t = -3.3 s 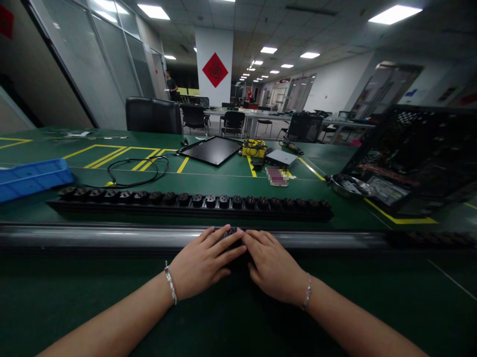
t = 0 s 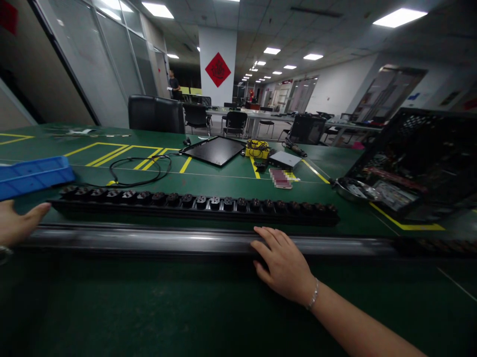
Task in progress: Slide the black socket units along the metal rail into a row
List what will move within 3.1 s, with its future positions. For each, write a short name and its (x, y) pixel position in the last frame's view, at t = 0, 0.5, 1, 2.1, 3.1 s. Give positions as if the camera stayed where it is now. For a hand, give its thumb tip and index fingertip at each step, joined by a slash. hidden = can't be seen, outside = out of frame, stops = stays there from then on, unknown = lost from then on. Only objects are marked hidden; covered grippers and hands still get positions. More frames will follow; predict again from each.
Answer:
black socket unit: (416, 245) (416, 245) (416, 245) (361, 241) (266, 241)
right hand: (258, 260)/(252, 245) (258, 261)/(252, 244) (346, 223)/(349, 220) (358, 230)/(366, 231) (271, 248)/(265, 232)

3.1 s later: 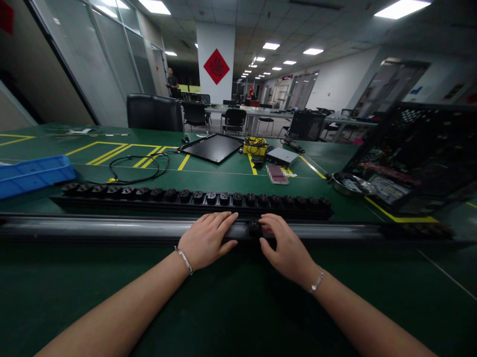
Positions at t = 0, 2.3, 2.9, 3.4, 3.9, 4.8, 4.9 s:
black socket unit: (410, 231) (410, 231) (410, 231) (410, 231) (410, 231) (330, 230) (319, 229)
right hand: (265, 239)/(259, 224) (256, 246)/(251, 234) (256, 246)/(253, 238) (257, 246)/(252, 236) (350, 208)/(356, 196) (326, 217)/(329, 215) (314, 219)/(317, 216)

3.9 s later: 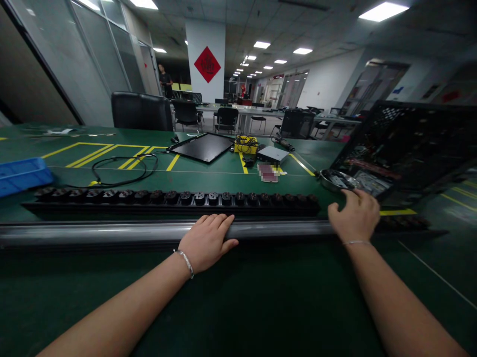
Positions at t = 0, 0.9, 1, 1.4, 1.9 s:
black socket unit: (392, 223) (313, 226) (301, 226) (267, 229) (238, 228)
left hand: (237, 240)/(234, 217) (238, 241)/(235, 218) (237, 241)/(234, 217) (238, 244)/(238, 216) (236, 253)/(248, 232)
right hand: (335, 204)/(341, 192) (313, 214)/(316, 211) (301, 216)/(305, 213) (269, 228)/(265, 216) (259, 236)/(248, 221)

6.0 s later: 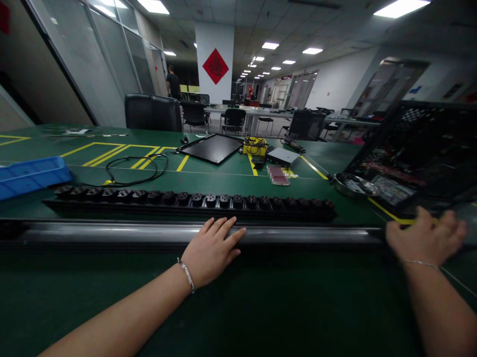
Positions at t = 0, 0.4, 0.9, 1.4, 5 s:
black socket unit: (413, 232) (410, 232) (343, 231) (300, 232) hidden
left hand: (238, 250)/(245, 229) (239, 251)/(244, 230) (238, 252)/(244, 228) (238, 253)/(245, 227) (214, 227)/(216, 201)
right hand: (388, 217)/(403, 211) (391, 227)/(405, 225) (343, 217)/(345, 228) (302, 221)/(301, 227) (258, 254)/(253, 241)

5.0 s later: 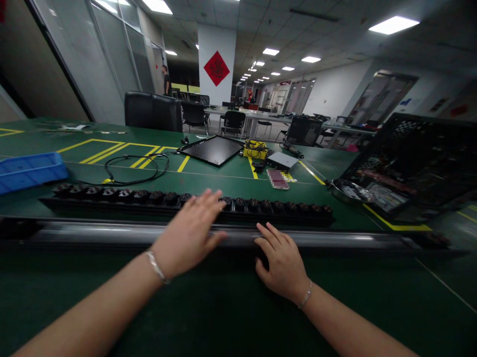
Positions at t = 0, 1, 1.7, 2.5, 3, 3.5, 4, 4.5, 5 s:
black socket unit: (438, 240) (415, 240) (415, 240) (394, 240) (373, 238) (351, 236) (329, 234) (299, 236) (253, 237)
left hand: (219, 231)/(220, 204) (243, 262)/(251, 238) (242, 261)/(250, 239) (242, 261)/(250, 239) (242, 260)/(251, 239) (241, 259)/(251, 237) (241, 260)/(250, 234) (242, 261)/(250, 233) (242, 264)/(259, 241)
right hand: (260, 258)/(255, 244) (398, 233)/(414, 235) (401, 237)/(412, 233) (390, 230)/(394, 235) unknown

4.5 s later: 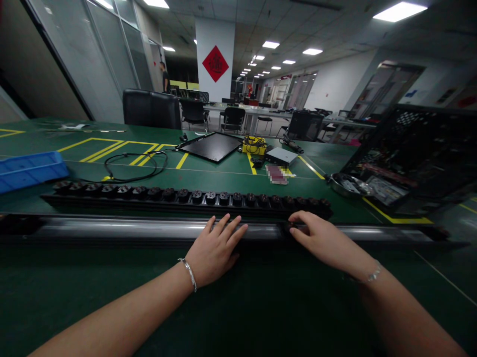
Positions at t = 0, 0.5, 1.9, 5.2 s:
black socket unit: (294, 228) (247, 229) (205, 225) hidden
left hand: (239, 253)/(247, 227) (239, 256)/(256, 234) (223, 252)/(217, 237) (277, 330)/(261, 318)
right hand: (292, 228)/(289, 222) (271, 249)/(264, 245) (267, 241)/(263, 245) (268, 241)/(265, 246)

